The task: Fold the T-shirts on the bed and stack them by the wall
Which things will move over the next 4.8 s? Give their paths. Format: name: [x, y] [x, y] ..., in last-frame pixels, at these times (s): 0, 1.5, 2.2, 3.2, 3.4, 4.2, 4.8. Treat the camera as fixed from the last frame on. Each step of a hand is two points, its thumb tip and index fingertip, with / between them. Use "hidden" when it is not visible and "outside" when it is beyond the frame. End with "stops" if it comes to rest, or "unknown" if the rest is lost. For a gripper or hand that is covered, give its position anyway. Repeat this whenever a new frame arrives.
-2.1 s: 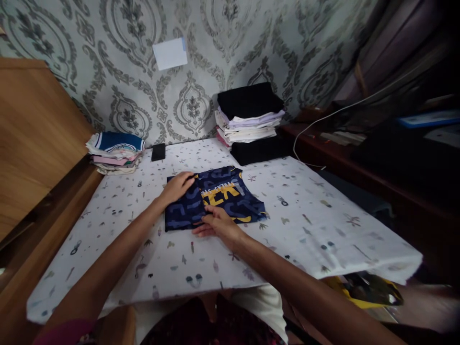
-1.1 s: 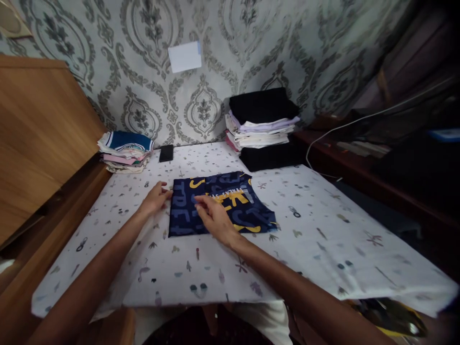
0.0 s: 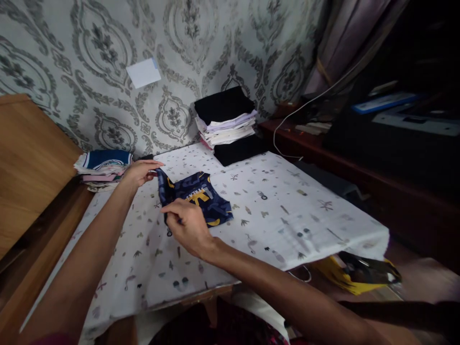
navy T-shirt with yellow lettering: [194, 198] [207, 202] [210, 204] [242, 150] [241, 150] [247, 152] [243, 150]
left hand: [165, 167]/[161, 165] [210, 203]/[207, 192] [188, 215]/[183, 215] [220, 143]/[218, 141] [220, 145]/[218, 142] [237, 150]/[233, 143] [142, 162]/[144, 160]
right hand: [170, 214]/[156, 214] [181, 184]/[177, 181] [211, 176]/[213, 175] [261, 139]/[261, 141] [261, 142]/[261, 141] [243, 145]/[243, 142] [243, 144]/[243, 142]

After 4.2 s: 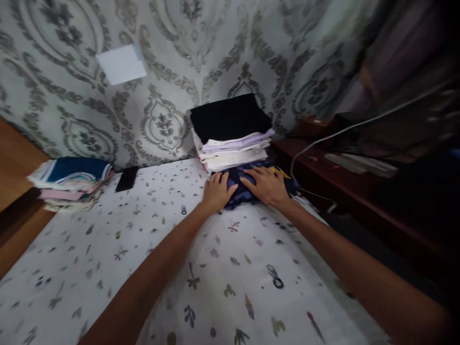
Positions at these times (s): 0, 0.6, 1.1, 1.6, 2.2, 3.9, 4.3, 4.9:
teal and white spider T-shirt: [72, 171] [72, 171] [78, 169] [77, 169] [120, 294] [155, 275] [158, 267] [132, 283]
left hand: [235, 182]/[231, 172] [106, 185]/[110, 182] [48, 182]/[56, 178] [36, 170]/[43, 169] outside [74, 254]/[85, 242] [70, 238]/[73, 234] outside

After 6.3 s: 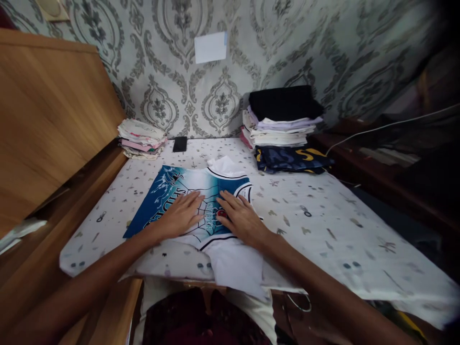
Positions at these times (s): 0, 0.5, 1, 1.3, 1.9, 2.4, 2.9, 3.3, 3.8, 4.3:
left hand: [200, 214]/[202, 200] [195, 191]/[191, 178] [193, 179]/[190, 171] [200, 180]/[199, 171] [183, 170]/[183, 165] [172, 172]/[173, 173] [161, 179]/[164, 179] [160, 171]/[162, 172] [161, 172]/[164, 169] [180, 183]/[177, 172]
right hand: [219, 217]/[216, 203] [211, 191]/[208, 189] [222, 178]/[221, 179] [217, 180]/[210, 176] [230, 165]/[233, 161] [243, 167]/[246, 167] [247, 187]/[239, 183] [245, 180]/[238, 169] [246, 178]/[240, 173] [224, 190]/[223, 178]

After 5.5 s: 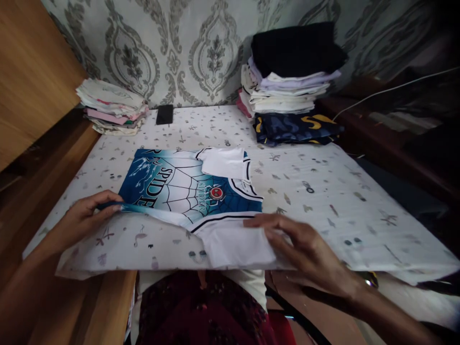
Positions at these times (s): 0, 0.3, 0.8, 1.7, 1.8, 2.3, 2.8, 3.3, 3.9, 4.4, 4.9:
teal and white spider T-shirt: [194, 190] [192, 178] [194, 178] [195, 178] [195, 178] [189, 178] stops
right hand: [260, 224]/[253, 226] [247, 175]/[253, 183] [245, 190]/[247, 170] [242, 162]/[235, 155] [245, 161]/[238, 154] [232, 191]/[233, 190] [217, 196]/[211, 178] [217, 196]/[212, 179] [179, 208]/[171, 202] [123, 206]/[126, 204] [124, 199]/[121, 200]

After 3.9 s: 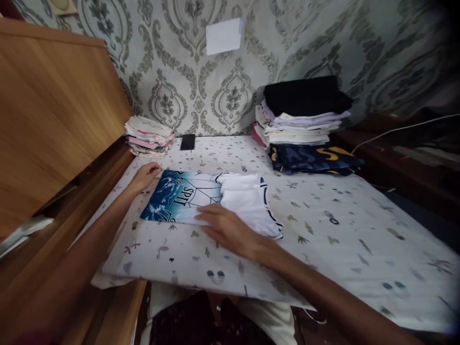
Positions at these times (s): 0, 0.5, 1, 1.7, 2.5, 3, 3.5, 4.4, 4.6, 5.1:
teal and white spider T-shirt: [208, 199] [209, 198] [209, 199] [210, 200] [221, 200] [230, 201] [234, 203] [222, 202] stops
left hand: [161, 170]/[163, 172] [165, 175]/[169, 176] [168, 175]/[170, 175] [161, 171]/[168, 173] [186, 163]/[188, 158] [210, 170]/[212, 170] [201, 201]/[200, 200] [203, 224]/[203, 227] [195, 192]/[197, 194] [191, 172]/[192, 174]
right hand: [202, 225]/[195, 219] [152, 218]/[153, 217] [153, 212]/[150, 213] [154, 211]/[150, 211] [188, 209]/[187, 192] [202, 221]/[196, 214] [209, 221]/[200, 217] [217, 176]/[211, 176] [220, 175]/[212, 175] [217, 181]/[212, 168]

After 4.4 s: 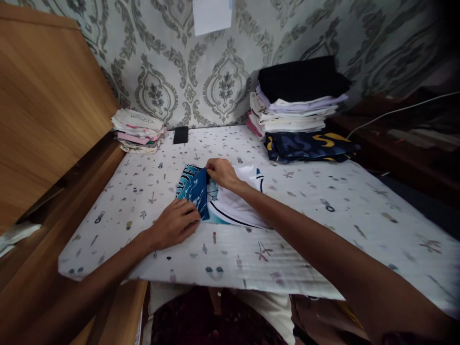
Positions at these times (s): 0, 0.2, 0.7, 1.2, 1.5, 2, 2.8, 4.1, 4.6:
teal and white spider T-shirt: [218, 196] [217, 196] [217, 195] [217, 196] [216, 196] [217, 197] [221, 196] [247, 194] [248, 204]
left hand: [198, 221]/[199, 223] [188, 187]/[191, 190] [185, 166]/[186, 168] [187, 165]/[189, 164] [186, 164]/[187, 168] [186, 164]/[188, 164] [177, 174]/[177, 172] [255, 154]/[248, 152] [257, 173]/[260, 164]
right hand: [212, 169]/[205, 170] [214, 168]/[207, 169] [212, 174]/[207, 161] [204, 165]/[207, 163] [206, 162]/[204, 165] [213, 161]/[210, 163] [173, 225]/[176, 217] [266, 225]/[250, 211] [281, 229]/[264, 223]

